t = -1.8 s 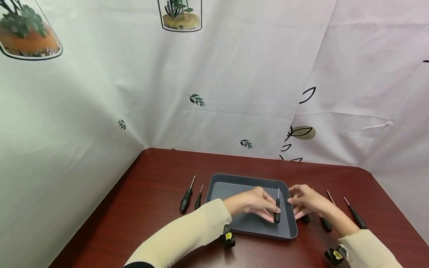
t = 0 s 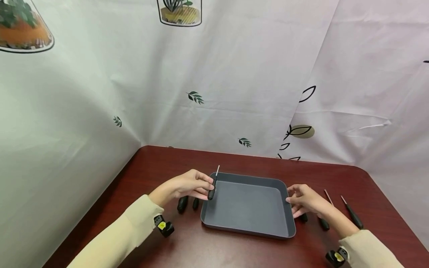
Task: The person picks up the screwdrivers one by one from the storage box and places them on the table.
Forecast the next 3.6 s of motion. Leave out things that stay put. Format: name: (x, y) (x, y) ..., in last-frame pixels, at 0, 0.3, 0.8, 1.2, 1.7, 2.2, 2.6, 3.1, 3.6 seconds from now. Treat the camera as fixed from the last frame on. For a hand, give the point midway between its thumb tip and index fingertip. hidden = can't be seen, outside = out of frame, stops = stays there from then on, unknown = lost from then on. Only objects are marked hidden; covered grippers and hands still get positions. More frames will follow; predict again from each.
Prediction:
small black-handled screwdriver: (213, 185) (204, 185) (192, 182) (185, 182) (176, 184) (175, 186) stops
left hand: (209, 187) (199, 187) (187, 184) (179, 184) (171, 185) (170, 188) (169, 190) stops

